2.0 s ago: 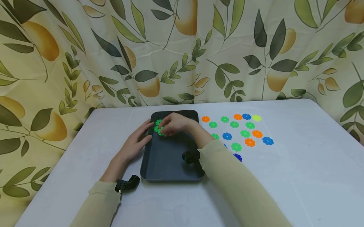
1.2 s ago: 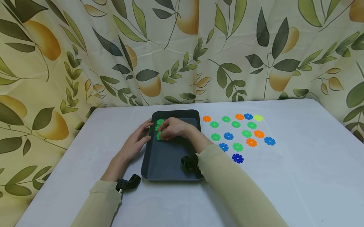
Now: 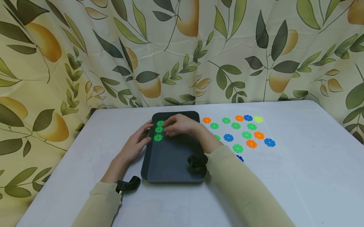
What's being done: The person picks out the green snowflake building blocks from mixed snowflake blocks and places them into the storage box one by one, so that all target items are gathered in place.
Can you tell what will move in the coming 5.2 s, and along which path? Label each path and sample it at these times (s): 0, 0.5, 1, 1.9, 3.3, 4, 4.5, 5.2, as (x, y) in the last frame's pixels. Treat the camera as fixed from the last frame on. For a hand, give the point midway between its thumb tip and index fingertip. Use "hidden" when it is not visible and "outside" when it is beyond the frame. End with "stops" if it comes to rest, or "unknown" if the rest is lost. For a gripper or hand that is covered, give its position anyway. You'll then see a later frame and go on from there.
right hand: (171, 128) (190, 119) (211, 120) (235, 133) (242, 138) (241, 142) (241, 147) (241, 149)

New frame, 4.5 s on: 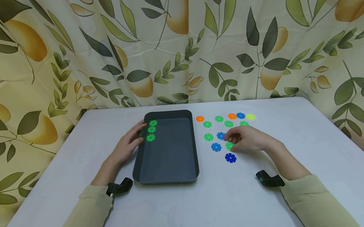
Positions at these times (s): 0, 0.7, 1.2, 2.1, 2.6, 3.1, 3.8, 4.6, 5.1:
green snowflake block: (230, 146) (230, 145) (230, 146) (227, 139) (219, 134) (204, 126) (172, 122) (154, 143) (148, 147)
right hand: (234, 146) (234, 147) (234, 147) (231, 138) (223, 132) (209, 124) (177, 120) (159, 141) (157, 142)

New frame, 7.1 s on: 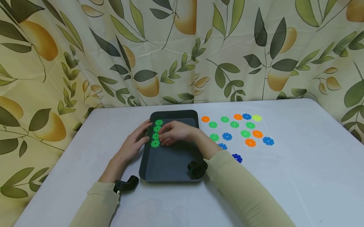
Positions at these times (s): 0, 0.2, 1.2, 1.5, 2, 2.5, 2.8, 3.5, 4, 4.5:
right hand: (166, 136) (166, 135) (201, 119) (218, 121) (240, 118) (248, 122) (249, 124) (248, 131) (248, 132) (247, 134)

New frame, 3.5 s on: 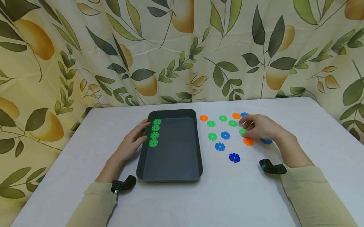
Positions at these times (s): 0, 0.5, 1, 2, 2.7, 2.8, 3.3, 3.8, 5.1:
green snowflake block: (243, 132) (243, 132) (242, 131) (230, 128) (206, 124) (201, 123) (179, 125) (162, 134) (151, 152)
right hand: (246, 130) (246, 131) (245, 133) (235, 127) (211, 122) (206, 122) (184, 124) (168, 132) (159, 145)

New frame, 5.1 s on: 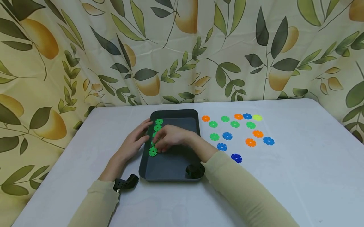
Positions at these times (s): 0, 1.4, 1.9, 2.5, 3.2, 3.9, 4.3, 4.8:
right hand: (161, 145) (162, 144) (165, 139) (180, 126) (220, 119) (244, 113) (254, 113) (258, 117)

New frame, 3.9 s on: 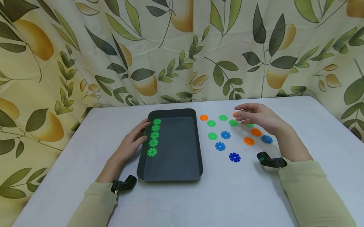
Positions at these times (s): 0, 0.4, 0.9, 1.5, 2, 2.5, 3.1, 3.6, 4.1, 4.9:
green snowflake block: (249, 124) (249, 124) (249, 124) (249, 124) (248, 123) (248, 122) (249, 120) (242, 119) (228, 119) (192, 113)
right hand: (242, 111) (252, 112) (256, 116) (253, 121) (252, 122) (251, 123) (251, 121) (244, 120) (232, 120) (196, 112)

